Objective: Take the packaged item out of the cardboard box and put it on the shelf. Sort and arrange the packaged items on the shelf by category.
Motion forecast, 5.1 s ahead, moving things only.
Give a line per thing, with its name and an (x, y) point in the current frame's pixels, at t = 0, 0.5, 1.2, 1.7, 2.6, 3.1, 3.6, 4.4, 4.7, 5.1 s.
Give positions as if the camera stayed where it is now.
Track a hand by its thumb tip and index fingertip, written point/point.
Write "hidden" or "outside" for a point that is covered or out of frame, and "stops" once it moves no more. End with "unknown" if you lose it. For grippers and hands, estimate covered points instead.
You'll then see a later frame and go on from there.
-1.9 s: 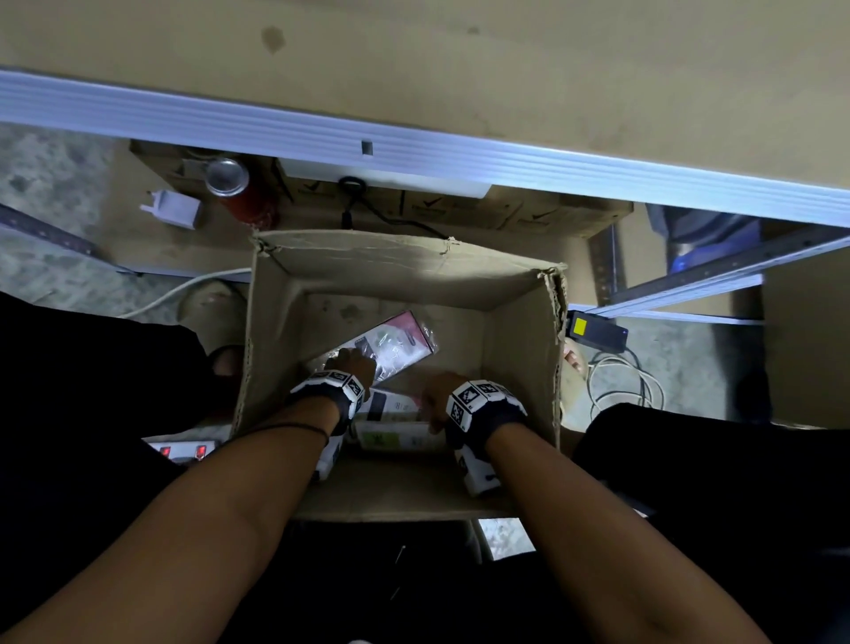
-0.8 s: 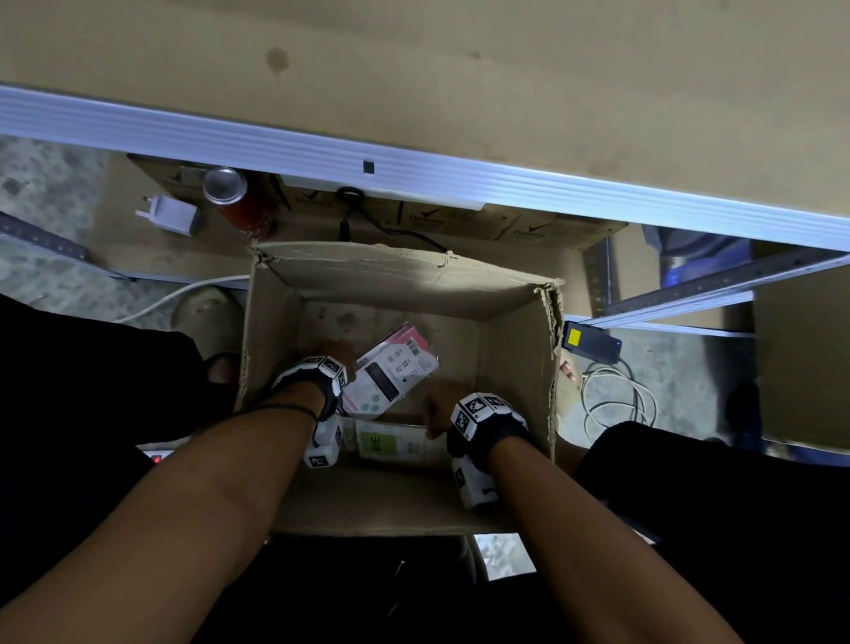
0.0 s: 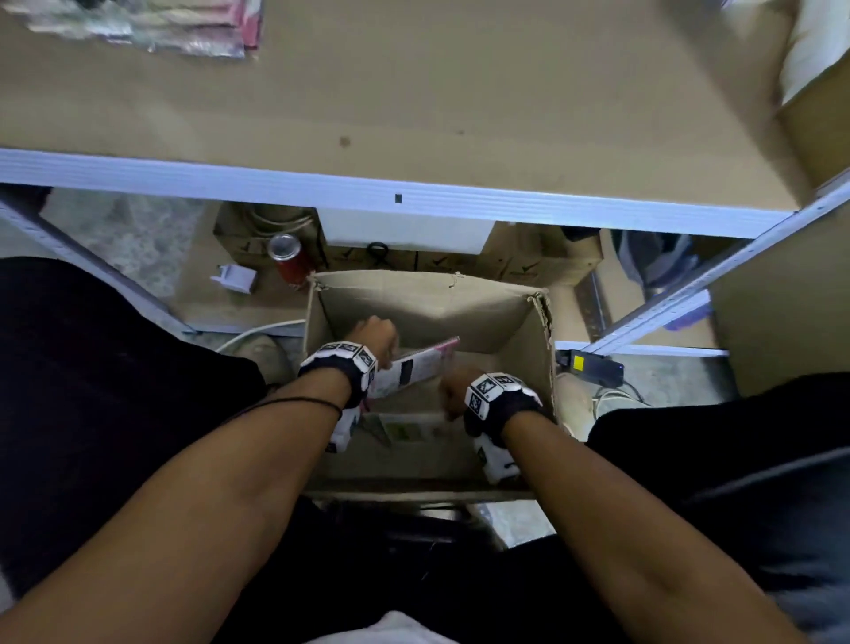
pink and white stocking packet: (412, 368) (418, 315) (433, 44) outside outside outside outside stops
green packet with pink socks: (416, 428) (448, 381) (529, 195) (473, 15) outside outside outside outside (487, 23) (532, 19)
green packet with white socks: (375, 428) (375, 383) (394, 199) outside hidden hidden outside stops
left hand: (384, 359)/(391, 358) (387, 308)/(405, 305) outside outside outside outside outside outside outside outside/(499, 4)
right hand: (449, 412)/(448, 387) (476, 358)/(477, 341) (602, 123)/(595, 106) outside outside outside outside (491, 28)/outside outside (557, 27)/(566, 15)

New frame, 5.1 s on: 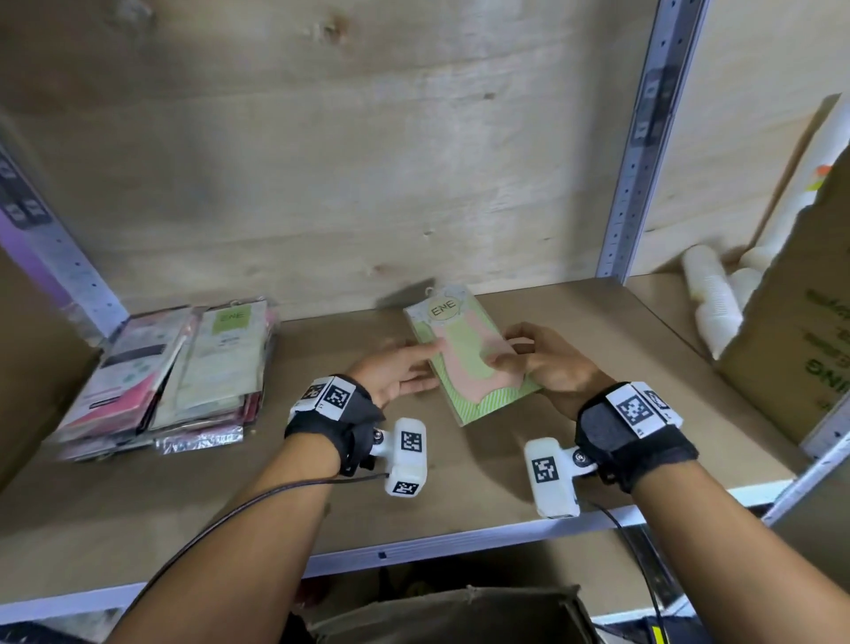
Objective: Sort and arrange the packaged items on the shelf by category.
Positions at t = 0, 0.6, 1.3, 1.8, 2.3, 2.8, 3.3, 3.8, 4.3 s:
green packet with pink socks: (470, 355) (482, 380) (538, 352) (575, 331) (563, 327) stops
green packet with white socks: (219, 359) (219, 359) (219, 359) (219, 359) (219, 359) (219, 359) (214, 358) (259, 340) (371, 369)
left hand: (444, 345)/(443, 345) (458, 393)/(448, 381) (512, 362)/(509, 354) (556, 341)/(561, 337) (476, 333)/(474, 331) (217, 315)/(219, 311) (153, 380)/(155, 374) (216, 307)/(253, 338) (345, 333)/(349, 331)
right hand: (490, 363)/(496, 347) (503, 390)/(512, 375) (569, 368)/(570, 342) (606, 342)/(595, 324) (578, 345)/(568, 336) (328, 362)/(325, 362) (230, 379)/(256, 372) (320, 363)/(315, 347) (415, 371)/(420, 355)

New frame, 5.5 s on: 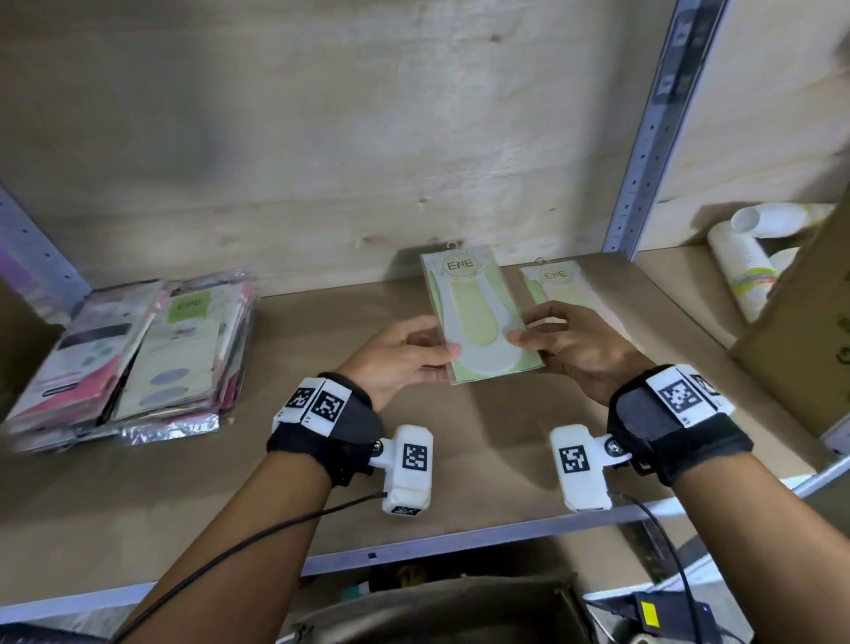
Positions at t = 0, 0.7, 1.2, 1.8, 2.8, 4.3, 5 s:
green packet with white socks: (478, 313) (581, 297) (582, 308) (568, 302) stops
green packet with grey socks: (182, 352) (182, 352) (182, 352) (182, 352) (202, 351) (432, 339) (478, 314)
left hand: (460, 352)/(466, 332) (572, 331)/(543, 311) (573, 340)/(544, 323) (405, 333)/(401, 331) (119, 357)/(122, 359) (392, 316)/(398, 313) (466, 352)/(449, 332)
right hand: (509, 336)/(519, 323) (609, 332)/(619, 316) (609, 331)/(618, 330) (553, 324)/(550, 313) (199, 375)/(216, 370) (470, 343)/(472, 339) (511, 338)/(508, 322)

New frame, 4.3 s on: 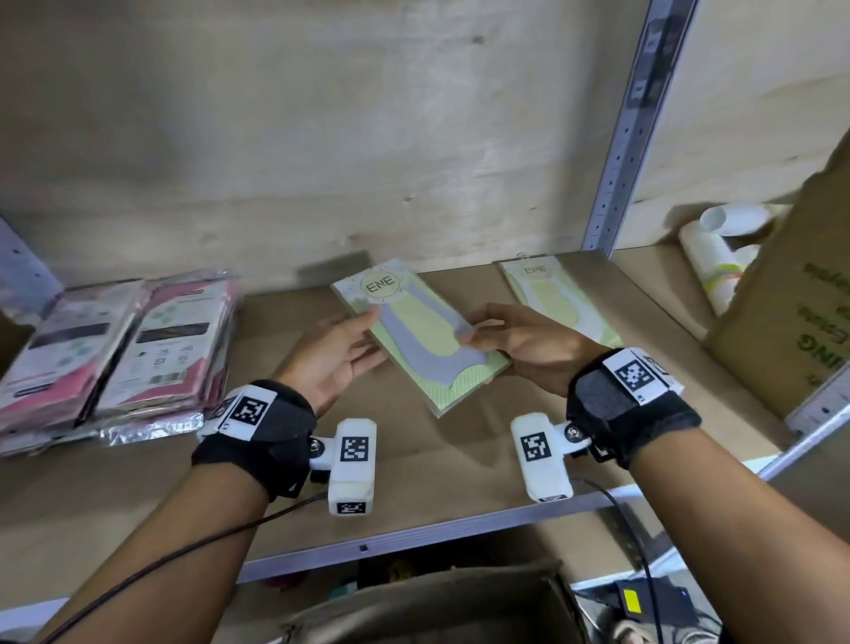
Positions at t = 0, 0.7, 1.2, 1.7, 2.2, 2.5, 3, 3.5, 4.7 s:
green packet with grey socks: (420, 335) (464, 309) (548, 287) (554, 292) (556, 295) stops
pink packet with beige stockings: (170, 345) (170, 345) (170, 345) (170, 345) (170, 345) (170, 345) (170, 345) (160, 347) (358, 324)
left hand: (380, 311)/(386, 309) (454, 346)/(437, 327) (543, 323)/(538, 310) (555, 330)/(539, 322) (558, 325)/(533, 323) (496, 307)/(474, 303) (234, 324)/(235, 331) (63, 346)/(69, 358) (324, 304)/(335, 314)
right hand: (458, 336)/(460, 332) (497, 331)/(494, 316) (573, 311)/(587, 293) (585, 318)/(596, 314) (584, 325)/(597, 319) (567, 299)/(572, 290) (407, 364)/(396, 359) (178, 349)/(198, 359) (410, 374)/(393, 345)

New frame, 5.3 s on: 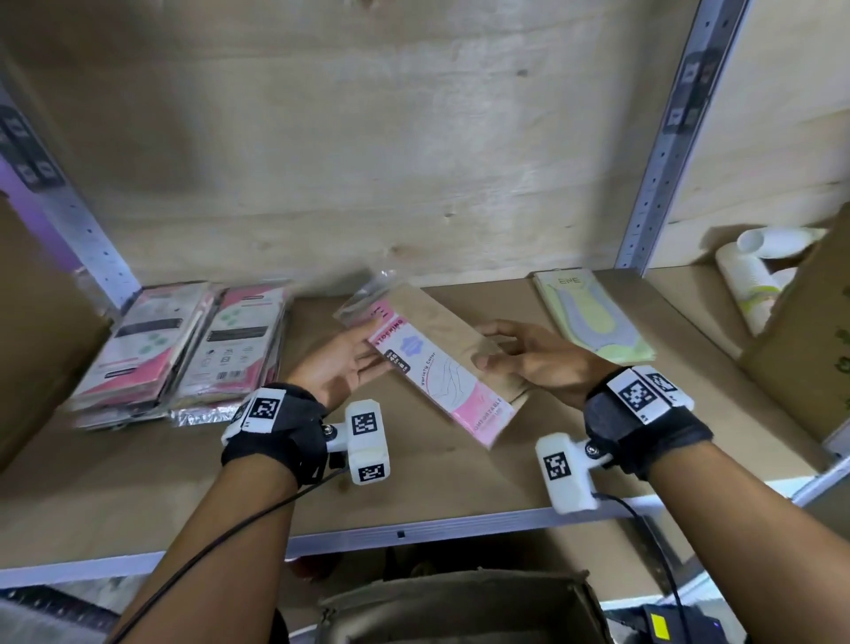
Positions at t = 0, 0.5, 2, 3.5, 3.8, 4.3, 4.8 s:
pink packet with beige stockings: (438, 361) (440, 394) (473, 335) (498, 333) (505, 332) (485, 319) (485, 319)
left hand: (382, 320)/(387, 324) (342, 314)/(349, 348) (468, 374)/(460, 366) (497, 367)/(487, 356) (503, 368)/(492, 354) (433, 336)/(423, 332) (215, 331)/(215, 339)
right hand: (476, 365)/(469, 338) (485, 395)/(463, 367) (506, 358)/(506, 335) (518, 361)/(526, 338) (527, 361)/(534, 340) (521, 338)/(516, 327) (323, 351)/(321, 348)

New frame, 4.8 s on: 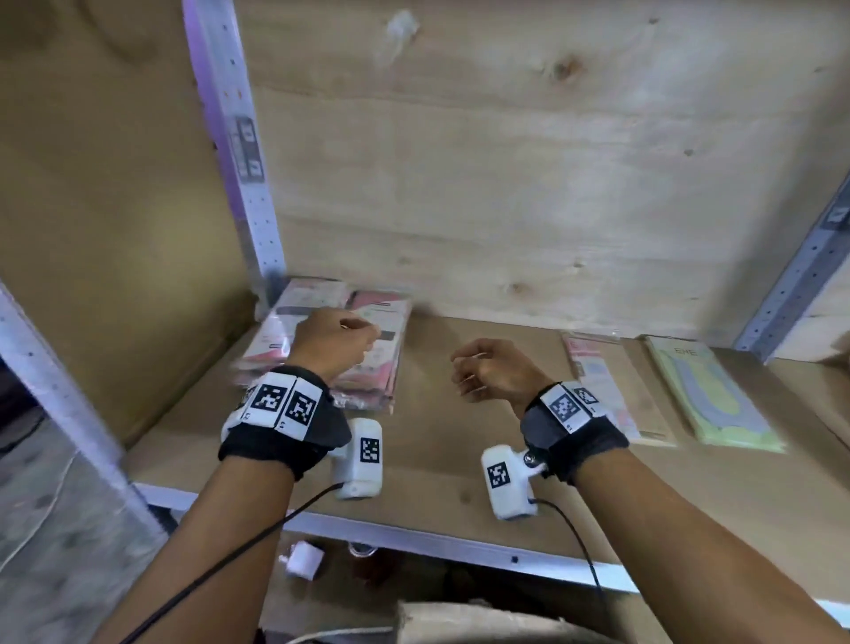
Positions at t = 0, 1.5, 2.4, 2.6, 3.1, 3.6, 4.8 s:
pink packet with beige stockings: (379, 343) (477, 335) (551, 400) (551, 418) (547, 433) (531, 388) (490, 341)
left hand: (376, 327)/(376, 335) (470, 300)/(463, 328) (505, 334)/(503, 332) (495, 325)/(485, 329) (477, 333)/(462, 373) (545, 387)/(540, 386) (505, 349)/(505, 345)
right hand: (459, 366)/(455, 363) (537, 380)/(543, 370) (589, 397)/(587, 390) (600, 418)/(594, 406) (603, 439)/(589, 423) (575, 397)/(573, 394) (592, 388)/(564, 380)

